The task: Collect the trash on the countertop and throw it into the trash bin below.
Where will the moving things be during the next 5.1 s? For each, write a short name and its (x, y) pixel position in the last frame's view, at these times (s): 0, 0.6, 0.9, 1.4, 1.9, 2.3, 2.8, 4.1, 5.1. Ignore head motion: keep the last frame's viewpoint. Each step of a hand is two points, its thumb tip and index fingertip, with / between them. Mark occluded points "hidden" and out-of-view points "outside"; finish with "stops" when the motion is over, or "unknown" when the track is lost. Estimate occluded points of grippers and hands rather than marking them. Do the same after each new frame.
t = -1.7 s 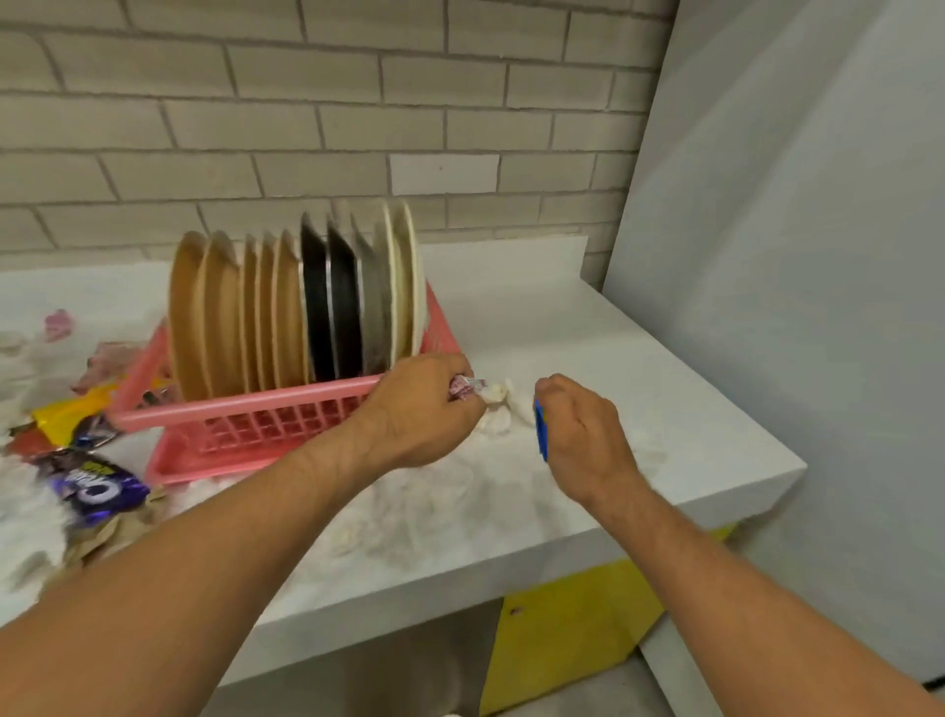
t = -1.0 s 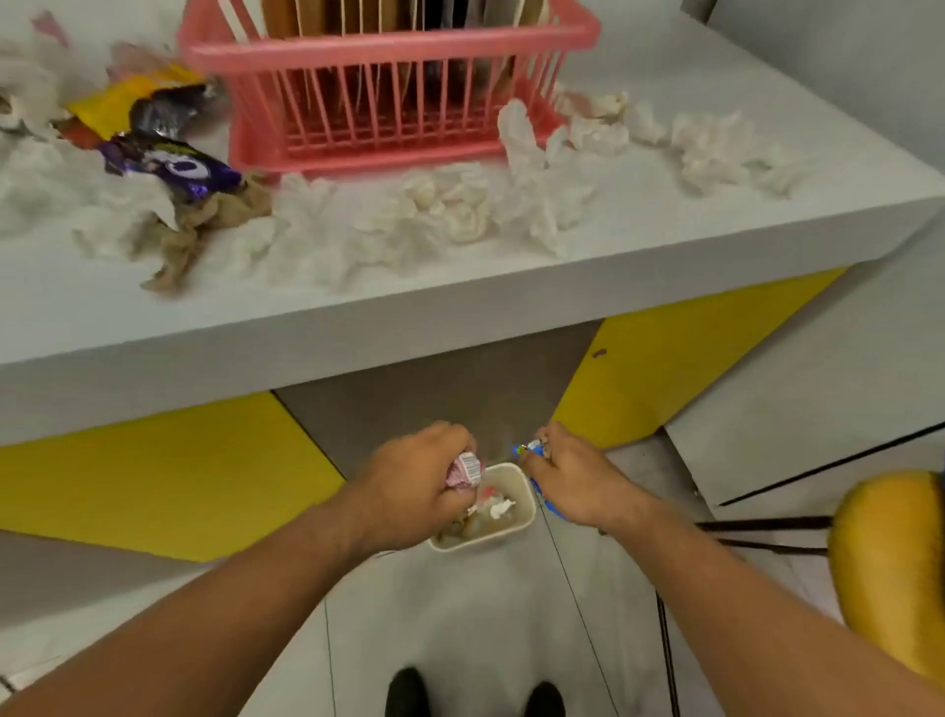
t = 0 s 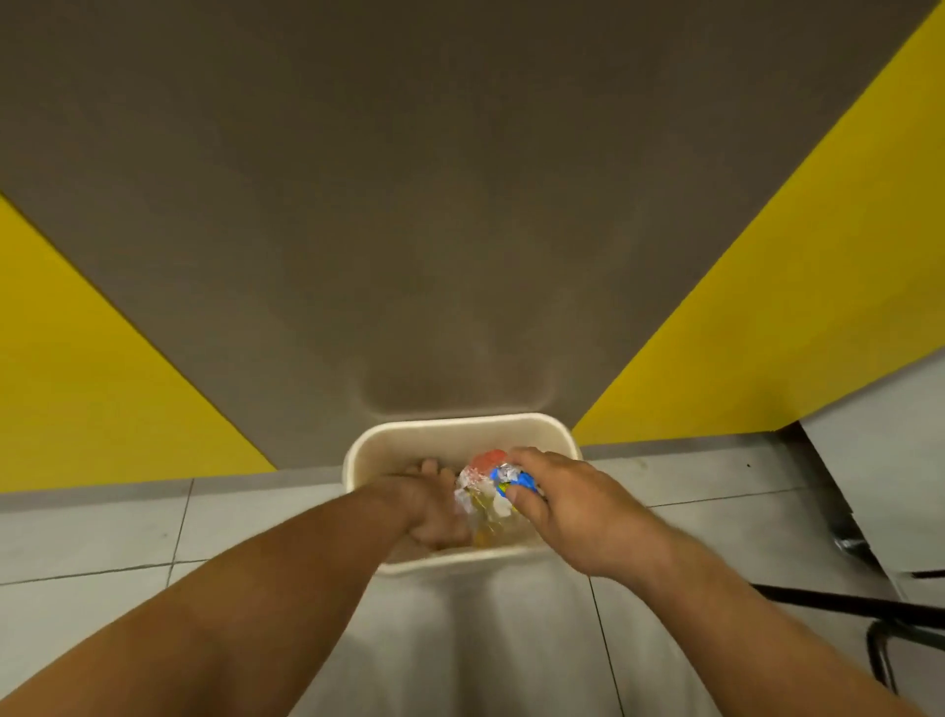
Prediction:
red translucent wrapper: (475, 482) (484, 517) stops
blue wrapper: (515, 480) (528, 504) (534, 516) stops
left hand: (469, 533)/(454, 501) (411, 480)/(407, 451) (413, 451)/(410, 428) (445, 289)/(435, 281) unknown
right hand: (509, 480)/(500, 449) (459, 518)/(455, 480) (478, 502)/(481, 424) (596, 358)/(568, 286) unknown

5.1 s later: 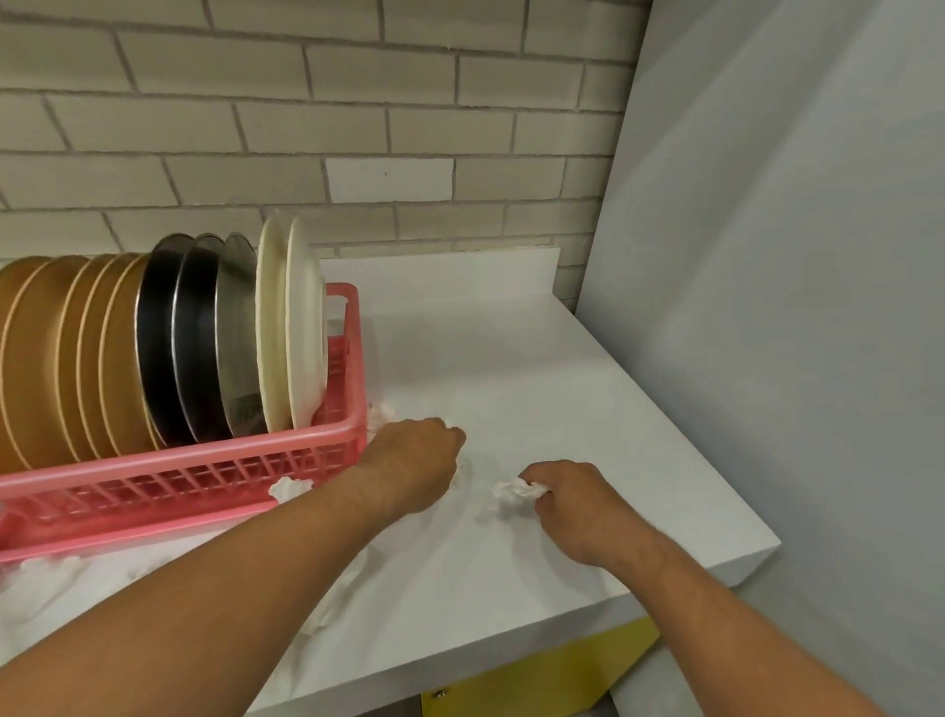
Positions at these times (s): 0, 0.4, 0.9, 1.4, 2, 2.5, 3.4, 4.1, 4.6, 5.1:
crumpled white tissue: (517, 492) (563, 490) (484, 528) outside outside outside outside outside outside hidden
left hand: (438, 452)/(449, 443) (476, 444)/(463, 445) (415, 510)/(437, 503) outside outside outside outside outside outside (257, 555)/(283, 530)
right hand: (550, 501)/(520, 506) (525, 479)/(551, 513) (484, 517)/(465, 520) outside outside outside outside outside outside (404, 486)/(415, 482)

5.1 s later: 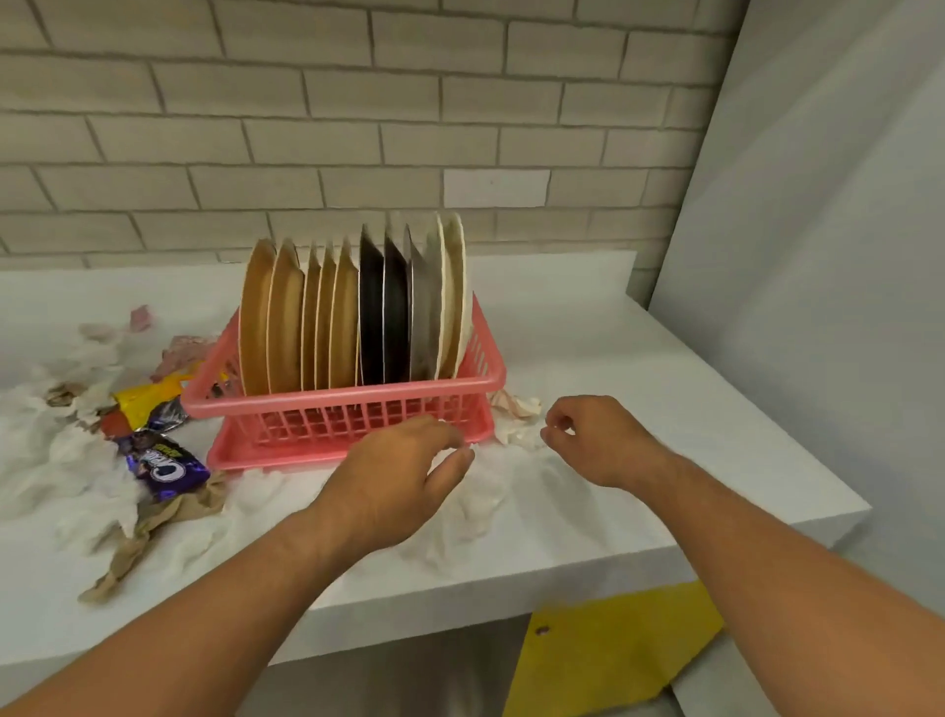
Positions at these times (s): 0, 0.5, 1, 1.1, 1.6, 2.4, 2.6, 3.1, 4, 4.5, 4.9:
stained crumpled tissue: (518, 420) (521, 409) (609, 417) (613, 415) (611, 419) (603, 420) (608, 416) (537, 426) (580, 441) (580, 444) (587, 438)
long crumpled white tissue: (472, 500) (472, 500) (472, 500) (472, 500) (472, 500) (472, 500) (472, 500) (472, 500) (472, 500) (429, 437) (543, 440)
left hand: (471, 448)/(471, 442) (535, 430)/(530, 423) (522, 401)/(526, 375) (517, 400)/(514, 385) (523, 400)/(545, 372) (537, 406)/(540, 392) (540, 417)/(558, 396) (504, 429)/(497, 429) (509, 447)/(483, 430) (520, 449)/(507, 458) (556, 374)/(541, 385)
right hand: (546, 426)/(550, 427) (535, 410)/(535, 405) (617, 429)/(607, 413) (620, 426)/(611, 406) (613, 423)/(617, 421) (595, 425)/(603, 425) (592, 414)/(604, 422) (516, 432)/(522, 413) (558, 450)/(572, 439) (564, 450)/(571, 441) (575, 445)/(574, 443)

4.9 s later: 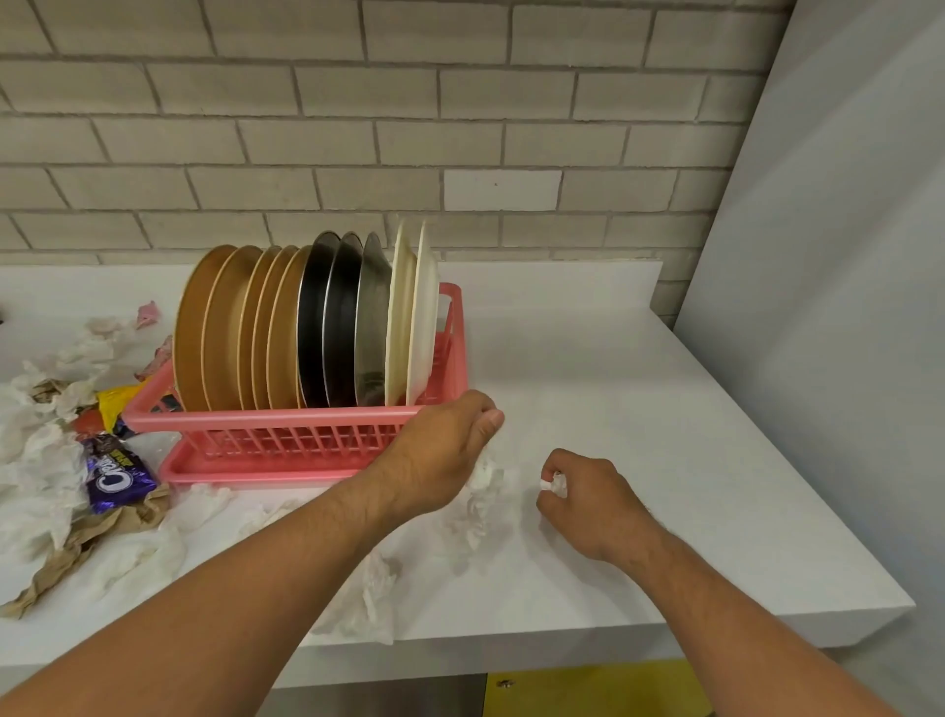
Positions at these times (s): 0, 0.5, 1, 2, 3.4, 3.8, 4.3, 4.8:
stained crumpled tissue: (555, 483) (524, 495) (369, 640) outside outside outside stops
long crumpled white tissue: (475, 495) (437, 470) (269, 540) outside outside stops
left hand: (508, 414)/(496, 423) (438, 464)/(455, 450) (277, 542)/(293, 544) outside outside outside outside outside/(163, 687)
right hand: (542, 490)/(541, 487) (518, 502)/(511, 504) (376, 628)/(355, 630) outside outside outside outside outside/(306, 695)

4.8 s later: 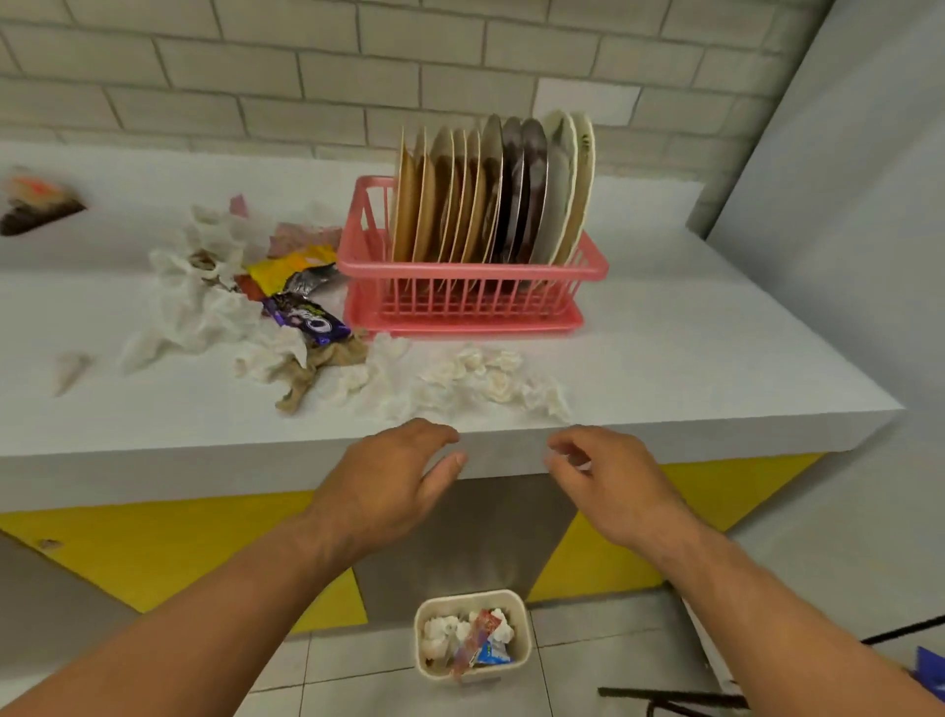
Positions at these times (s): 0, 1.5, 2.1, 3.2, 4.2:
crumpled white tissue wad: (543, 396) hidden (512, 356) (582, 333) (548, 605)
crumpled off-white tissue: (480, 375) (480, 375) (480, 375) (518, 295) (409, 607)
left hand: (461, 454)/(458, 432) (562, 395)/(534, 399) (436, 319)/(440, 323) (509, 305)/(521, 299) (436, 591)/(414, 629)
right hand: (547, 453)/(546, 443) (576, 354)/(591, 382) (502, 354)/(507, 347) (572, 347)/(570, 346) (529, 599)/(528, 612)

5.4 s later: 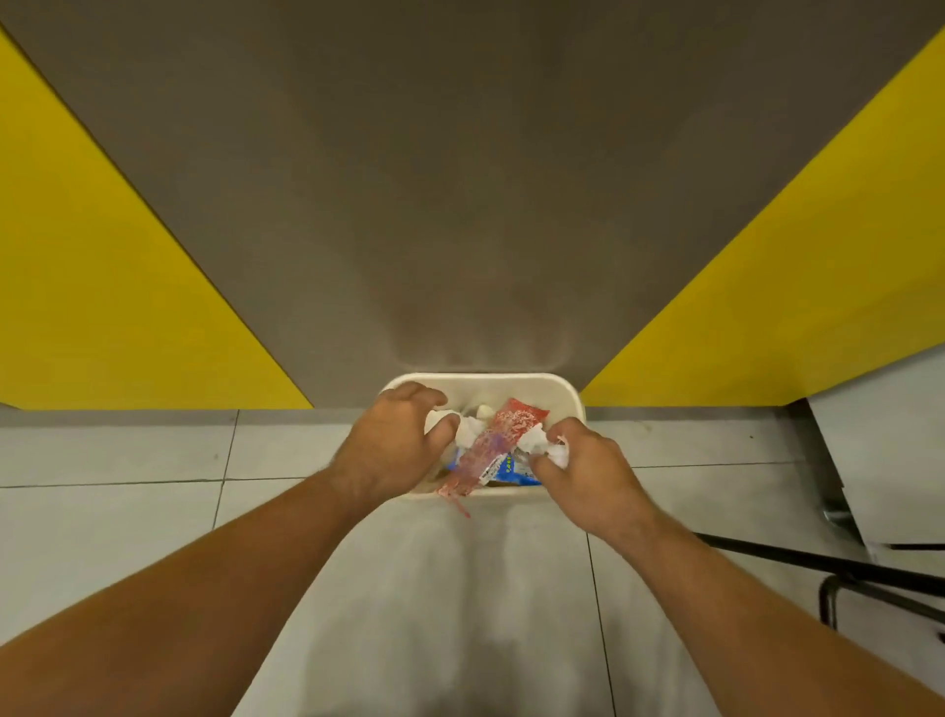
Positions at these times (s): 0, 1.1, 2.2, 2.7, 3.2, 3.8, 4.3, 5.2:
crumpled white tissue wad: (543, 445) (628, 379) stops
crumpled off-white tissue: (450, 427) (430, 422) stops

